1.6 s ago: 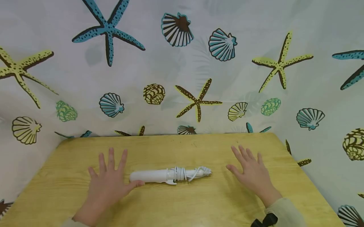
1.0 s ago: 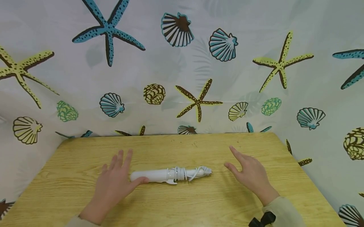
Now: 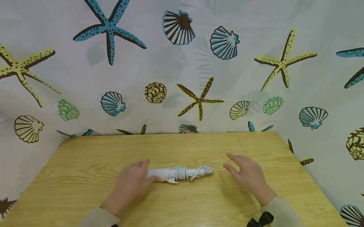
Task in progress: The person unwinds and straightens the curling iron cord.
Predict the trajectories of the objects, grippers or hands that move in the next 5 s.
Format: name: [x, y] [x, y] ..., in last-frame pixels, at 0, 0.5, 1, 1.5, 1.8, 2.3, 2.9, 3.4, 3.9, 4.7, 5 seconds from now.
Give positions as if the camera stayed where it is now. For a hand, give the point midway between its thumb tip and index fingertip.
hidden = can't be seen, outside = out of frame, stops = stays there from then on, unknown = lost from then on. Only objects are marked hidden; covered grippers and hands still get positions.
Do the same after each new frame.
left hand: [149, 164] [155, 166] [160, 169] [158, 168] [159, 168] [159, 168] [159, 165] [159, 165] [160, 167] stops
right hand: [212, 156] [211, 156] [212, 157] [213, 158] [213, 158] [214, 158] [214, 156] [213, 156] [211, 157] [207, 166] [207, 166]

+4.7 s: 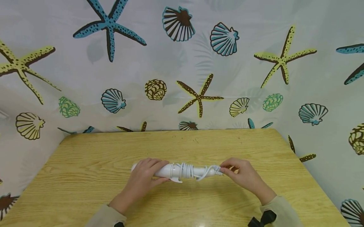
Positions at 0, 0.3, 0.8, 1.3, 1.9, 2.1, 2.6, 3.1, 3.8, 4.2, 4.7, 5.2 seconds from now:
white curling iron with cord: [178, 171] [178, 171] [179, 172] [180, 172] [181, 175] [182, 175] [180, 171] [176, 168] [174, 165] [172, 164] [173, 167] [175, 170]

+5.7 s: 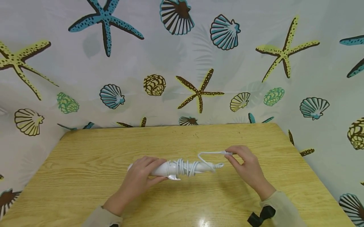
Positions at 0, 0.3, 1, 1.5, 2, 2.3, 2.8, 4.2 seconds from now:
white curling iron with cord: [175, 168] [173, 167] [171, 164] [167, 161] [163, 158] [161, 157] [159, 156] [157, 157]
left hand: [158, 165] [158, 164] [156, 162] [153, 159] [150, 158] [148, 157] [145, 157] [144, 157]
right hand: [212, 150] [213, 150] [214, 152] [215, 154] [214, 157] [212, 161] [212, 163] [215, 158]

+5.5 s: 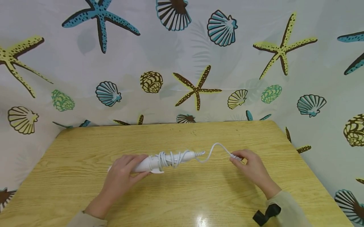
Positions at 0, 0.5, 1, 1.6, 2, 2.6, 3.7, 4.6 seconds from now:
right hand: [216, 152] [220, 150] [223, 147] [221, 148] [222, 150] [219, 155] [217, 160] [215, 166]

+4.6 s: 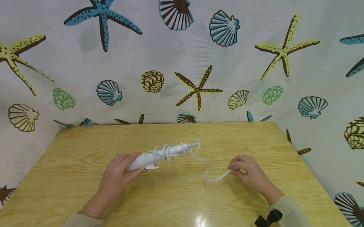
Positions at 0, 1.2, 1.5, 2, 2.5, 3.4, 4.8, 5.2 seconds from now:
right hand: [215, 166] [219, 165] [220, 166] [222, 168] [223, 168] [210, 159] [195, 145] [195, 144]

